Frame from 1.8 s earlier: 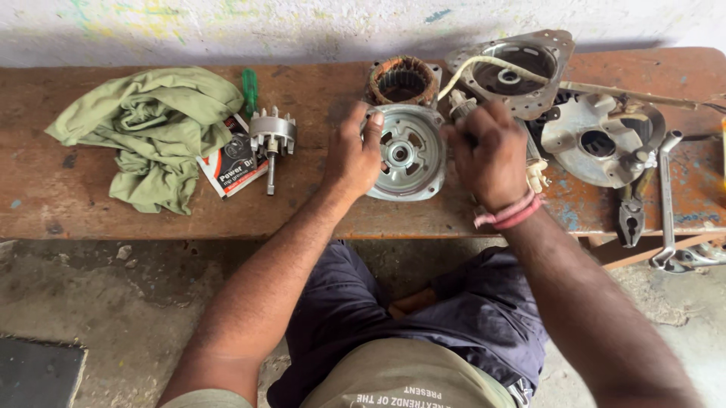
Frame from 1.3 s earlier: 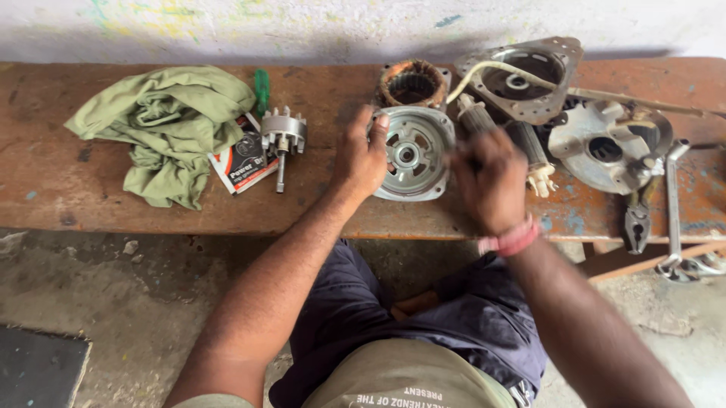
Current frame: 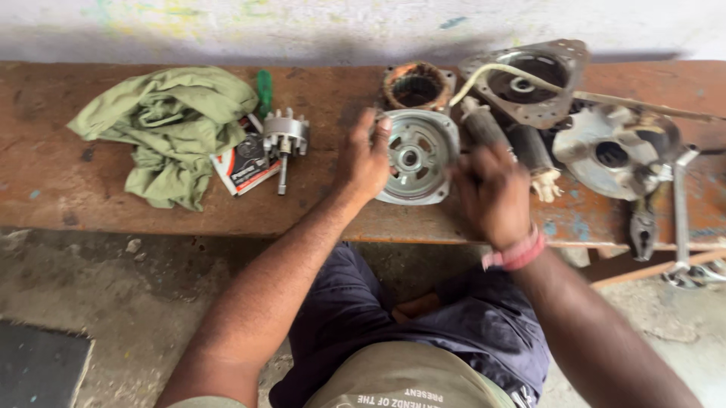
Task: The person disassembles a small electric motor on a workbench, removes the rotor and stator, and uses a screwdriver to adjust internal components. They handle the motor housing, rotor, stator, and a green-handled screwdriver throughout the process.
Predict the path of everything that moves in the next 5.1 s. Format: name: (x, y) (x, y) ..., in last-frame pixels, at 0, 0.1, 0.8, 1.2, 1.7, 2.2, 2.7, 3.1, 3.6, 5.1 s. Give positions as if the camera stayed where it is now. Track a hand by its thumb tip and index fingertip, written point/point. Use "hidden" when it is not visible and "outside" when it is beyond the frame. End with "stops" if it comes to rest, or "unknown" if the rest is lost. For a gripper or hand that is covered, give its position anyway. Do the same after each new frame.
left hand: (387, 117)/(383, 109) (389, 117)/(386, 115) (388, 119)/(386, 114) (388, 119)/(387, 115) (389, 117)/(387, 114) (389, 118)/(385, 116) (390, 119)/(382, 109) (391, 115)/(380, 103) (388, 119)/(384, 114) (376, 127)/(379, 119)
right hand: (447, 162)/(466, 165) (445, 171)/(466, 172) (447, 141)/(469, 142) (444, 142)/(467, 144) (451, 156)/(468, 164) (444, 165)/(463, 173) (445, 161)/(461, 167) (446, 167)/(468, 173) (448, 155)/(468, 162) (452, 132)/(465, 133)

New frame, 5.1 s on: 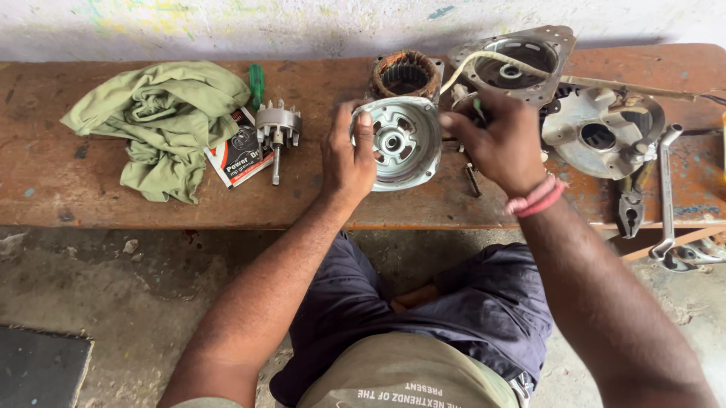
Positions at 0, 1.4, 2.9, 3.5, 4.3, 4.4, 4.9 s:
silver motor end cover: (394, 143) (389, 160) (407, 145) stops
green sandpaper strip: (479, 108) (475, 145) hidden hidden hidden hidden hidden
left hand: (367, 115)/(370, 108) (394, 125)/(392, 112) (377, 120)/(375, 117) (377, 114)/(385, 118) stops
right hand: (442, 118)/(454, 119) (477, 147)/(483, 135) (439, 167)/(459, 159) (441, 132)/(461, 134) (442, 130)/(462, 137) (440, 133)/(460, 142) (437, 147)/(457, 157)

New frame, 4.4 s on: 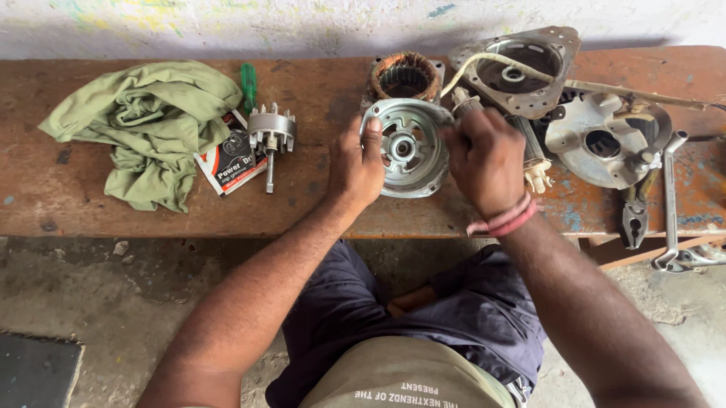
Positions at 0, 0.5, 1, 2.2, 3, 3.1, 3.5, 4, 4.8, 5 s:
silver motor end cover: (405, 147) (407, 147) (408, 148) (408, 149) (408, 149) (409, 150) (409, 151) (401, 156) (298, 71) (305, 61)
left hand: (376, 120)/(382, 124) (377, 119)/(382, 121) (378, 117)/(381, 117) (381, 117)/(384, 117) (380, 118)/(385, 120) (380, 116)/(381, 117) (379, 117)/(386, 120) (368, 127)/(373, 115) (276, 30)/(271, 21) (287, 23)/(282, 15)
right hand: (440, 141)/(462, 150) (437, 154)/(458, 166) (436, 165)/(454, 171) (440, 159)/(462, 163) (449, 147)/(471, 154) (443, 164)/(465, 167) (445, 163)/(467, 165) (503, 137)/(516, 145) (483, 165)/(495, 163) (487, 163)/(498, 161)

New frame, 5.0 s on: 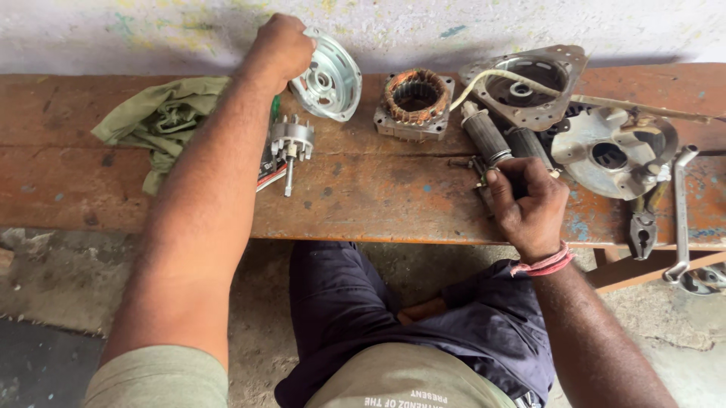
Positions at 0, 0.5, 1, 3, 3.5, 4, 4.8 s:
silver motor end cover: (324, 77) (329, 81) (378, 103) (360, 181) (356, 181) (356, 181) (376, 177)
yellow-handled pliers: (644, 218) (644, 218) (644, 218) hidden (485, 149) (440, 141) (455, 134)
left hand: (310, 43)/(306, 36) (317, 48)/(322, 45) (347, 66)/(353, 55) (337, 224)/(358, 222) (439, 203)/(440, 128) (413, 175)/(381, 82) (396, 216)/(382, 150)
right hand: (493, 171)/(503, 170) (491, 173)/(503, 170) (539, 181)/(558, 164) (694, 118)/(724, 96) (481, 155)/(487, 115) (444, 182)/(442, 151) (425, 174)/(435, 148)

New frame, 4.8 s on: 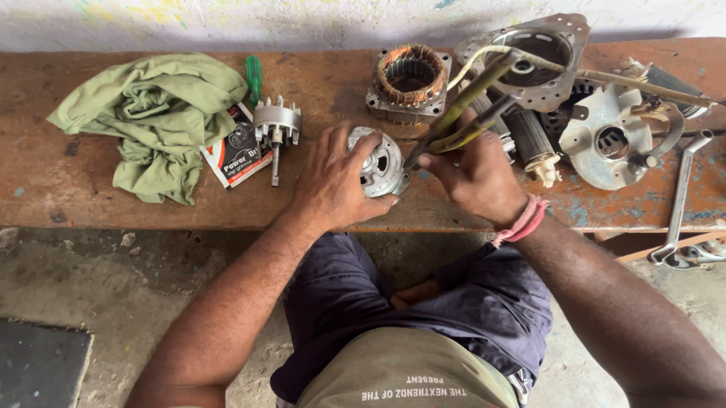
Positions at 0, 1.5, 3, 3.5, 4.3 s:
yellow-handled pliers: (456, 119) (460, 122) (464, 119) (567, 101) (720, 158)
right hand: (422, 161)/(433, 134) (423, 159)/(435, 129) (420, 157)/(439, 135) (498, 145)/(510, 118) (687, 170)/outside

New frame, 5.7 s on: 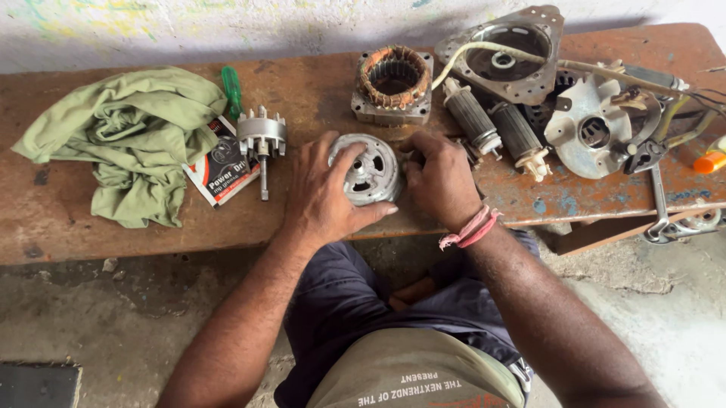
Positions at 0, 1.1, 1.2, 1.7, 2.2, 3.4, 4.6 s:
green sandpaper strip: (406, 159) hidden hidden hidden hidden (449, 148) (449, 148)
green-handled screwdriver: (231, 92) (231, 92) (231, 92) (231, 92) (231, 92) (227, 17) (452, 190)
left hand: (389, 213)/(362, 148) (386, 217)/(364, 145) (386, 216)/(363, 145) (387, 217)/(364, 145) (387, 210)/(363, 140) (245, 1)/outside (389, 206)/(369, 148)
right hand: (409, 164)/(406, 150) (406, 166)/(414, 165) (404, 166)/(412, 164) (414, 161)/(416, 165) (400, 159)/(412, 157) (470, 160)/(481, 139) (412, 175)/(420, 166)

